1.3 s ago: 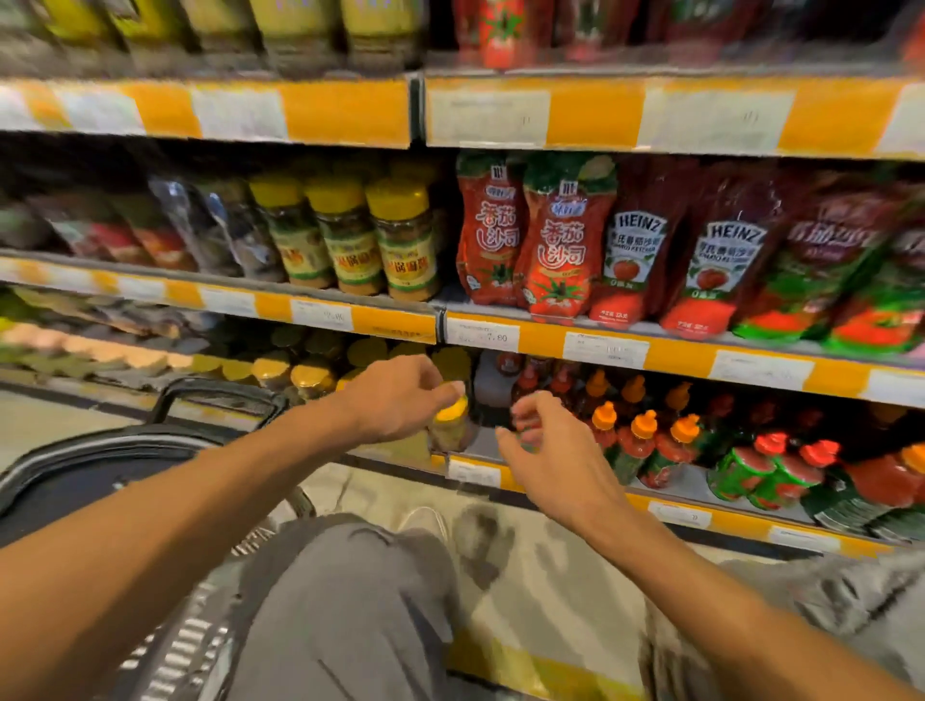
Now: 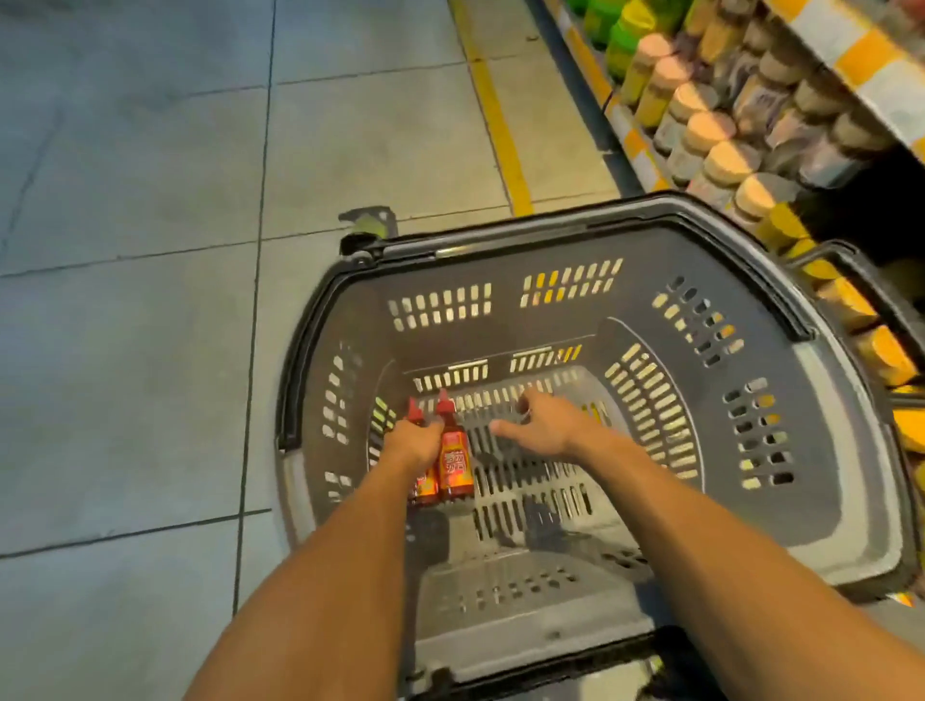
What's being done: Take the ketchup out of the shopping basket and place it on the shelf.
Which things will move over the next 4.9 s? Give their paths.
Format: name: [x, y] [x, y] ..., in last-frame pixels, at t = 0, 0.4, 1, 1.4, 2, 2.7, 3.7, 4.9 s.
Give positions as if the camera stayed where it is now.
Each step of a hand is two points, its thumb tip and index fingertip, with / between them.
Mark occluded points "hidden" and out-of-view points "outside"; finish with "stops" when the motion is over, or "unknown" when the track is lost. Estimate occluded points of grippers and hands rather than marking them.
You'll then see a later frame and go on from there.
red squeeze bottle of ketchup: [422, 465] [427, 454] [445, 449] [524, 396] outside outside outside hidden
red squeeze bottle of ketchup: [454, 455] [454, 455] [522, 436] [669, 381] hidden outside outside outside
left hand: [441, 413]/[429, 441] [426, 470]/[419, 468] [454, 453]/[445, 441] [539, 403]/[527, 377] outside outside outside outside
right hand: [489, 424]/[520, 407] [469, 446]/[484, 455] [510, 442]/[521, 444] [636, 391]/[687, 401] unknown

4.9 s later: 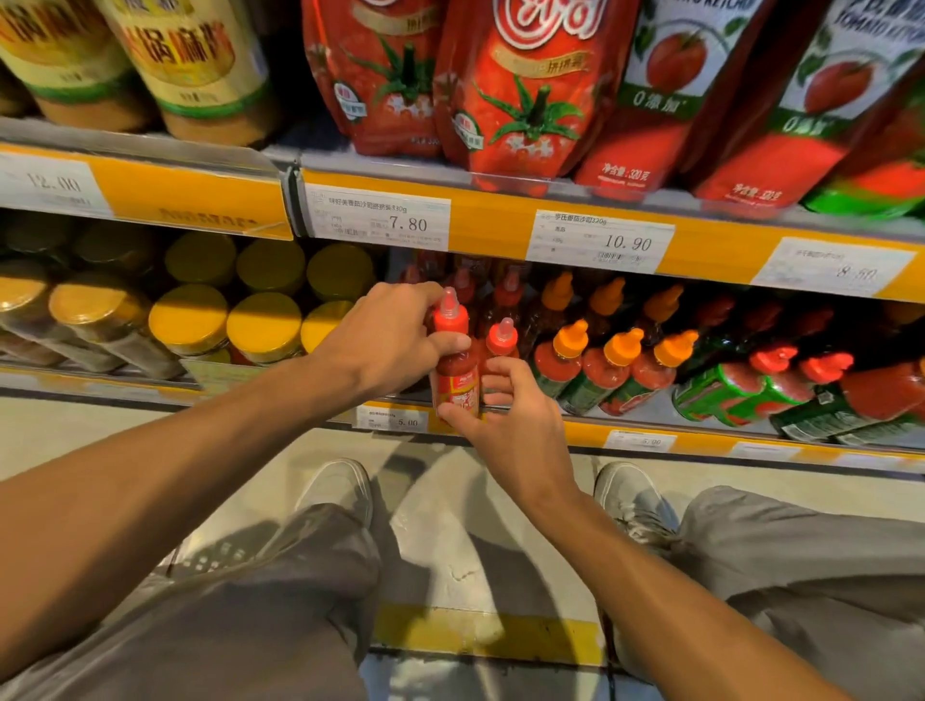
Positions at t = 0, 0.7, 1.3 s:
left hand: [470, 337]/[450, 325] [459, 340]/[447, 318] [477, 357]/[455, 334]
right hand: [440, 405]/[481, 367] [493, 382]/[511, 374] [499, 344]/[504, 314]

